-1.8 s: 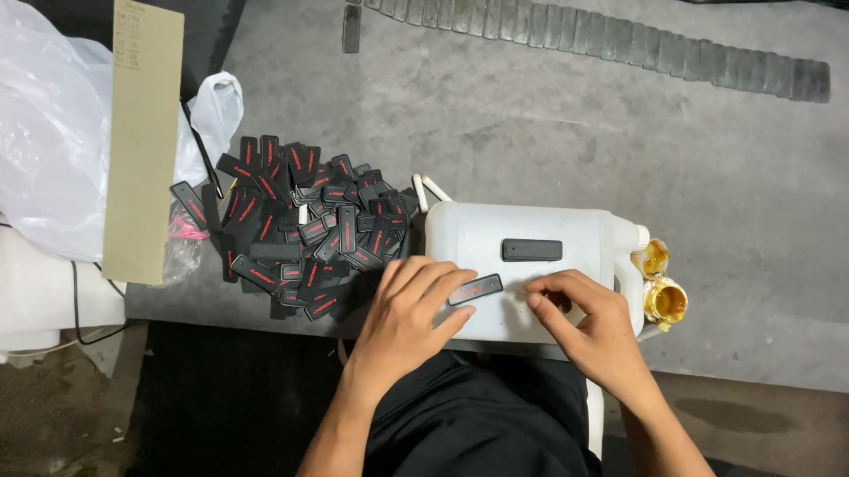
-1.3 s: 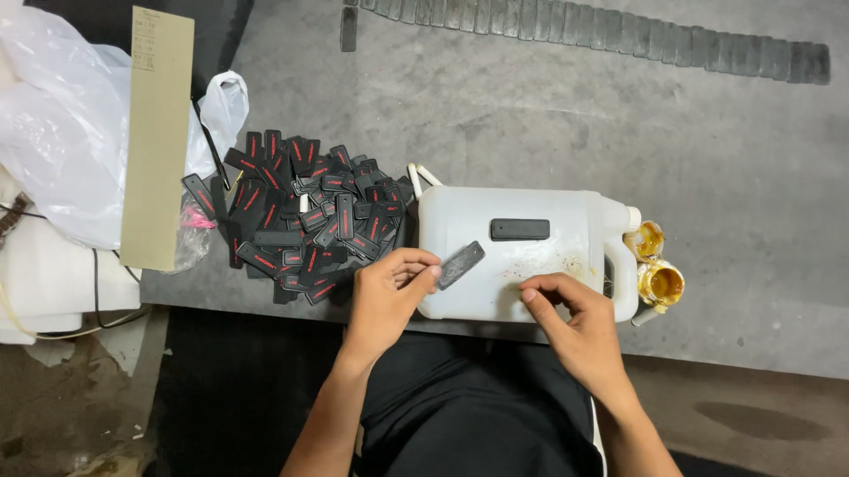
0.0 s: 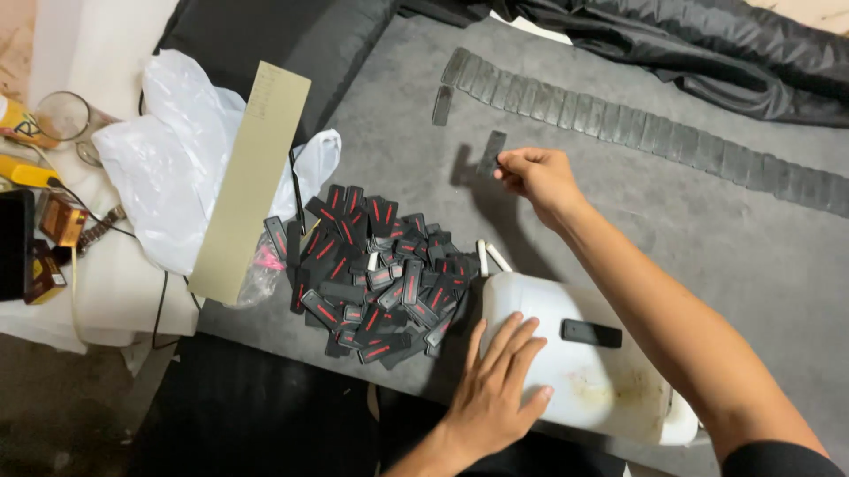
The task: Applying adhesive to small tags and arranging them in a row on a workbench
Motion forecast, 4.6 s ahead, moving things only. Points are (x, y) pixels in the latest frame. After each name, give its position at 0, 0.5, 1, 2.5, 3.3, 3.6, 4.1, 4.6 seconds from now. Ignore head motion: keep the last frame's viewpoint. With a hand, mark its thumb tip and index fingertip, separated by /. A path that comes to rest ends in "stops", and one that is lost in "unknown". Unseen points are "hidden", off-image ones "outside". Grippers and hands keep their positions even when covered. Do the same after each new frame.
black rectangular tag: (492, 152) (458, 113) (454, 113) (463, 122) stops
black rectangular tag: (592, 333) (592, 333) (592, 333) (617, 359) (624, 383) stops
white glue applicator stick: hidden hidden hidden (739, 451) (798, 450) (776, 430) (820, 451) outside
left hand: (550, 390)/(544, 343) (548, 379)/(539, 337) (551, 379)/(540, 337) (614, 378)/(620, 355) (621, 401)/(617, 384) (627, 409)/(623, 374) (622, 406)/(618, 371) (602, 398)/(606, 367)
right hand: (501, 158)/(498, 165) (468, 116)/(467, 117) (464, 115)/(463, 116) (691, 435)/(712, 436) (757, 433)/(766, 427) (741, 412)/(750, 407) (806, 436)/(793, 430) outside

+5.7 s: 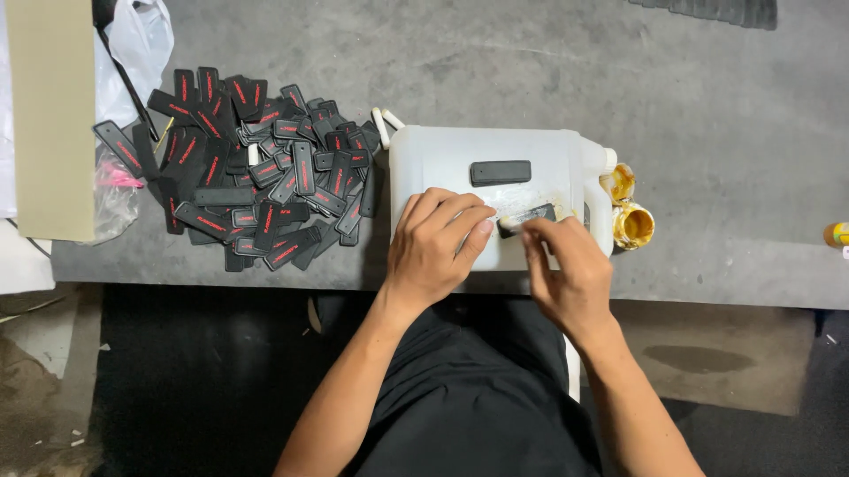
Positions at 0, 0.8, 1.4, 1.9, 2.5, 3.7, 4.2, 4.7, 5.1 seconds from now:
white glue applicator stick: (516, 227) (508, 229) (525, 235) (554, 225) (596, 227) (841, 273) (629, 228) (571, 212) (554, 207)
left hand: (489, 223)/(492, 215) (483, 222)/(481, 184) stops
right hand: (529, 232)/(522, 229) (522, 236)/(512, 233) (535, 244)/(527, 243) (561, 233)/(555, 231) (607, 234)/(603, 231) outside (653, 226)/(653, 223) (577, 213)/(574, 210) (564, 210)/(555, 207)

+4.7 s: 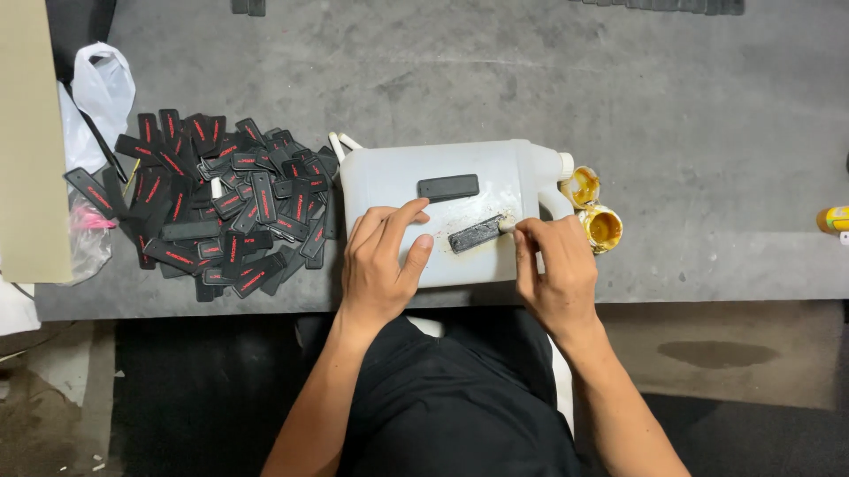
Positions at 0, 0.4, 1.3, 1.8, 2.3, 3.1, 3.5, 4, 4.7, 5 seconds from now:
black rectangular tag: (476, 233) (476, 233) (476, 233) (476, 233) (476, 233) (480, 241) (477, 245) (455, 147) (280, 3) (277, 5)
white glue applicator stick: (512, 225) (495, 221) (508, 235) (625, 247) (599, 258) stops
left hand: (428, 236)/(426, 201) (426, 235)/(424, 202) (426, 237)/(423, 204) (426, 237)/(423, 204) (431, 237)/(429, 206) (453, 251)/(445, 230) (448, 251)/(440, 223) (431, 246)/(428, 219) (407, 207)/(421, 208) (413, 210)/(428, 211)
right hand: (520, 226)/(515, 222) (506, 224)/(497, 221) (524, 237)/(515, 238) (631, 262)/(640, 258) (586, 266)/(608, 261) (500, 252)/(493, 230) (487, 245)/(494, 244) (466, 144)/(465, 148) (288, 5)/(293, 13) (289, 9)/(289, 9)

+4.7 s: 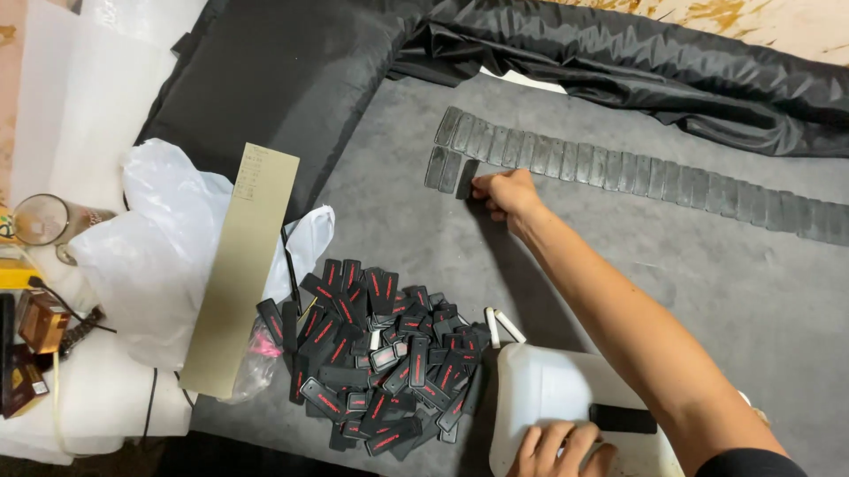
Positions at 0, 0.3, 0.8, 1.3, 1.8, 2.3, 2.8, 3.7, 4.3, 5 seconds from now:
black rectangular tag: (624, 419) (624, 419) (624, 419) (624, 419) (624, 419) (638, 417) outside outside stops
left hand: (594, 442)/(609, 449) (593, 440)/(611, 448) (592, 440)/(612, 449) (590, 438)/(606, 447) outside/(632, 470) (636, 442)/(642, 416) outside/(690, 471) outside stops
right hand: (473, 182)/(477, 189) (473, 184)/(473, 185) (478, 177)/(482, 183) (468, 196)/(477, 191) (542, 231)/(540, 236) outside outside outside outside outside

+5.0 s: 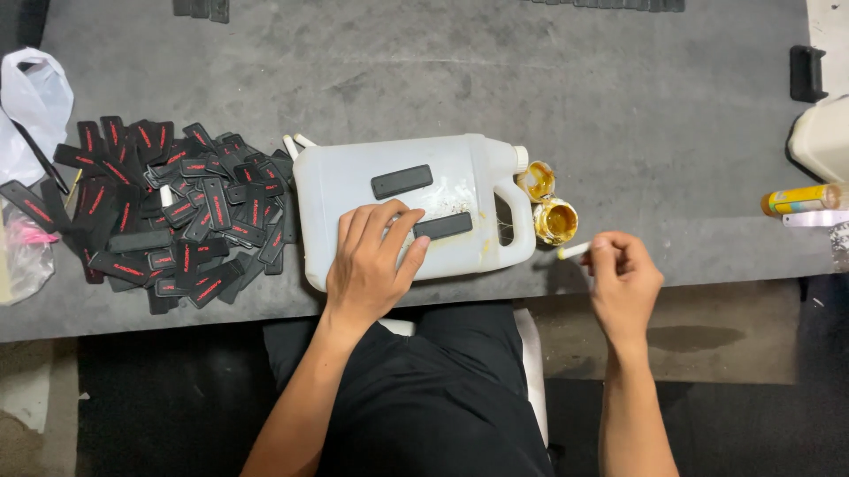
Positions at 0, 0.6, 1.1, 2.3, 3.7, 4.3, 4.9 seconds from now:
white glue applicator stick: (576, 250) (487, 229) (420, 240) (456, 229) (456, 219) (464, 227) (427, 232)
left hand: (426, 236)/(422, 212) (419, 239)/(416, 223) (386, 225)/(398, 203) (374, 219)/(393, 199) (392, 226)/(400, 204) stops
right hand: (599, 240)/(595, 241) (496, 231)/(501, 224) (421, 245)/(423, 241) (467, 230)/(466, 228) (464, 223)/(463, 220) (471, 232)/(470, 232) (434, 239)/(430, 234)

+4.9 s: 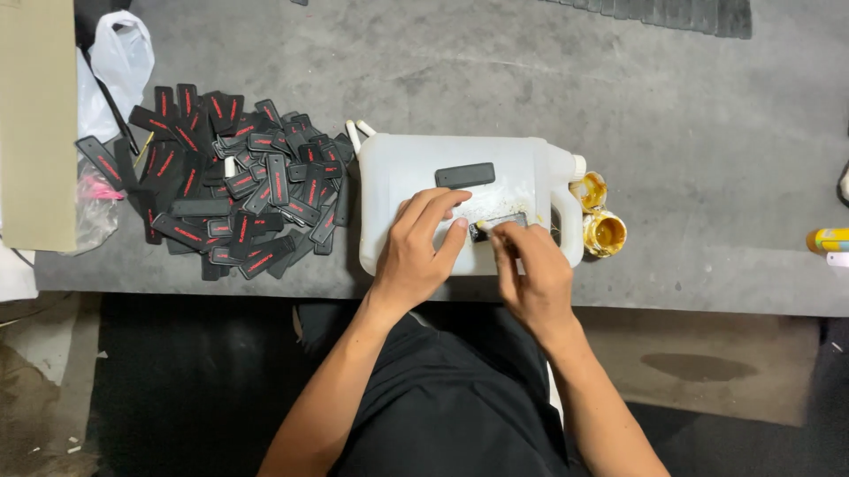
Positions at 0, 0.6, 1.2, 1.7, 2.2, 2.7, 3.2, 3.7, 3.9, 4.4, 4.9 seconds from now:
black rectangular tag: (499, 225) (499, 225) (499, 225) (499, 225) (499, 225) (499, 228) (496, 232) (502, 243) (512, 174) (349, 29) (328, 4)
white glue applicator stick: (488, 229) (514, 260) (547, 245) (521, 262) (608, 261) (595, 264) (595, 264) (595, 264) (595, 264) hidden hidden
left hand: (460, 217)/(469, 195) (461, 220)/(465, 196) (464, 221)/(470, 199) (464, 221)/(470, 197) (464, 222)/(470, 200) (482, 243)/(487, 215) (489, 247)/(500, 221) (471, 245)/(479, 212) (433, 223)/(443, 191) (464, 231)/(472, 220) (467, 201)/(464, 224)
right hand: (493, 236)/(491, 231) (525, 267)/(525, 265) (553, 253)/(556, 251) (525, 268)/(523, 267) (599, 265)/(614, 266) (591, 279)/(632, 278) (515, 230)/(506, 224) (507, 238)/(510, 249) (519, 170)/(510, 174) (363, 24)/(355, 23) outside

